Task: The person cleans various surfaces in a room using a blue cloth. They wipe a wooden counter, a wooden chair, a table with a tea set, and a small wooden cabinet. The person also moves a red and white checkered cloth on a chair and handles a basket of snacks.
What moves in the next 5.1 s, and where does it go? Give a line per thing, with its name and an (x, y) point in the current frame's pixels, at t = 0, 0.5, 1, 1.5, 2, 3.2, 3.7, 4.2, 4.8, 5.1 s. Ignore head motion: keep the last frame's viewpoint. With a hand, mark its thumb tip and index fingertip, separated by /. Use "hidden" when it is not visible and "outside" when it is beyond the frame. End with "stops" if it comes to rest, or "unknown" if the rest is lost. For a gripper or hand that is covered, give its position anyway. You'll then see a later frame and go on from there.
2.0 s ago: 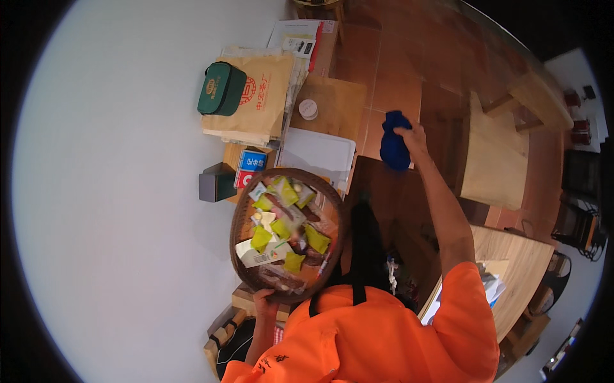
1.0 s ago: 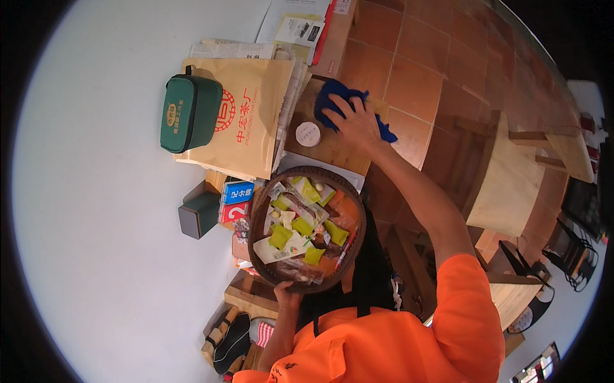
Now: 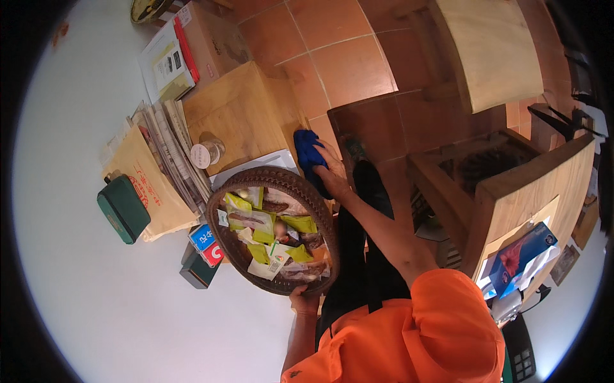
blue cloth: (309, 159) (289, 85) (337, 221) (330, 210) (285, 65) (220, 90) (317, 81) (279, 227) (203, 323) (197, 329)
woven snack basket: (272, 233) (271, 234) (272, 235) (272, 235) (272, 238) (279, 233) (271, 246) stops
dark green square tin: (199, 269) (199, 269) (199, 269) (199, 269) (199, 269) (199, 269) (199, 269) (205, 260) (219, 299) (224, 326)
left hand: (303, 287)/(305, 271) (302, 292)/(301, 273) (302, 293)/(302, 275) (302, 292)/(301, 275) (302, 295)/(302, 279) (327, 269)/(321, 261) (245, 278)/(229, 285) (217, 257)/(202, 269) (232, 295)/(213, 302) (236, 320)/(213, 322)
right hand: (316, 167)/(314, 145) (292, 81)/(287, 70) (335, 214)/(336, 201) (331, 204)/(330, 192) (289, 63)/(287, 53) (237, 94)/(212, 92) (305, 51)/(299, 37) (264, 229)/(248, 179) (209, 326)/(188, 316) (202, 329)/(189, 326)

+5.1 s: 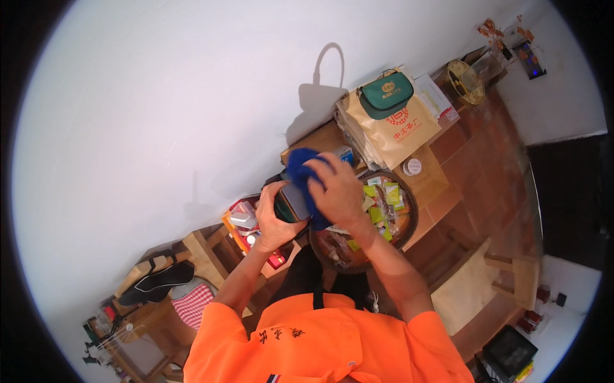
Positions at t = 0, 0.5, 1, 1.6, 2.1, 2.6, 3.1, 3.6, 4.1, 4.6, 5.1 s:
blue cloth: (307, 177) (358, 187) (437, 263) (433, 275) (423, 263) (408, 256) (341, 145) (310, 149) (322, 152) (347, 133) (429, 221)
dark green square tin: (293, 202) (314, 199) (441, 192) (431, 183) (436, 185) stops
red and blue flip scoreboard: (343, 156) (343, 156) (343, 156) (343, 156) (343, 156) (335, 164) (282, 185) (270, 211) (272, 204) (299, 167) (336, 160)
left hand: (306, 214)/(288, 186) (323, 223)/(300, 186) (435, 208)/(432, 173) (430, 196)/(424, 169) (325, 160)/(310, 144) (329, 163)/(324, 155) (269, 196)/(264, 184) (261, 230)/(254, 218) (264, 219)/(258, 209) (292, 176)/(286, 167) (328, 163)/(326, 154)
right hand: (312, 184)/(310, 166) (360, 189)/(366, 171) (455, 261)/(456, 251) (452, 275)/(451, 267) (443, 261)/(443, 252) (429, 252)/(427, 241) (354, 168)/(346, 152) (317, 158)/(304, 154) (327, 167)/(315, 156) (364, 143)/(358, 126) (442, 228)/(452, 212)

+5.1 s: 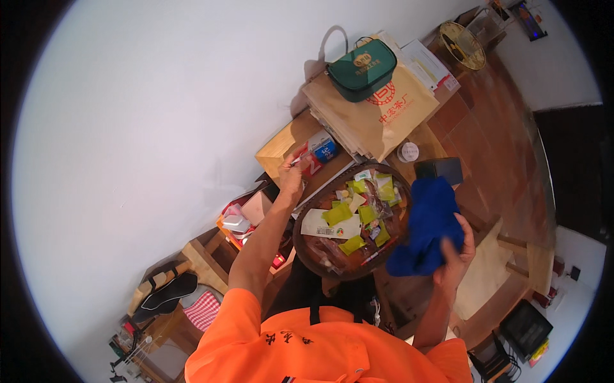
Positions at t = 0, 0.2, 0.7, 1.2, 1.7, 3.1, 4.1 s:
blue cloth: (428, 228) (428, 238) (425, 250) (427, 261) (436, 259) (423, 261) (371, 264)
dark green square tin: (439, 170) (439, 170) (439, 170) (439, 170) (441, 172) (282, 141) (289, 145)
left hand: (308, 157)/(306, 147) (312, 159)/(308, 148) (303, 161)/(291, 150) (429, 194)/(443, 162) (431, 190)/(439, 144) (275, 159)/(261, 136) (290, 238)/(289, 230)
right hand: (443, 237)/(457, 215) (442, 251)/(456, 227) (434, 261)/(448, 240) (433, 273)/(445, 254) (446, 265)/(456, 247) (431, 267)/(444, 251) (379, 257)/(385, 245)

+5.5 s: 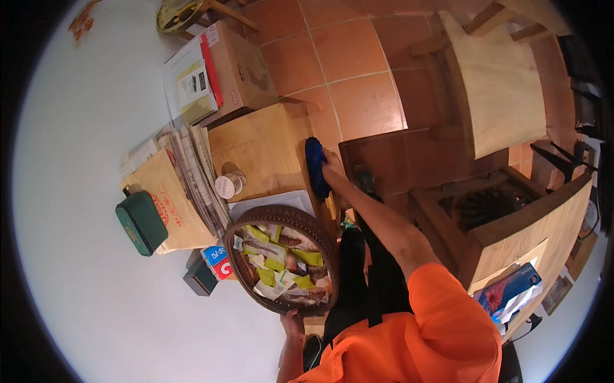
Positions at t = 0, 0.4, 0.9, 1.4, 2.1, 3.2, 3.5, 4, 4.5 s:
blue cloth: (316, 168) (310, 115) (328, 203) (318, 197) (302, 102) (337, 257) (351, 253) (365, 275) (417, 297)
woven snack basket: (282, 261) (279, 269) (279, 266) (282, 261) (275, 277) (275, 256) (279, 248) (277, 247) (289, 280)
left hand: (296, 311)/(288, 298) (294, 317)/(289, 307) (295, 316)/(291, 305) (296, 312)/(290, 296) (292, 315)/(291, 309) (290, 308)/(289, 297) (283, 294)/(291, 289) (313, 294)/(319, 288) (372, 287)/(373, 278)
right hand: (322, 158)/(319, 144) (315, 107)/(313, 95) (332, 200)/(333, 187) (331, 210)/(324, 193) (300, 91)/(299, 89) (337, 240)/(341, 243) (355, 246)/(357, 241) (375, 270)/(369, 258) (435, 290)/(424, 275)

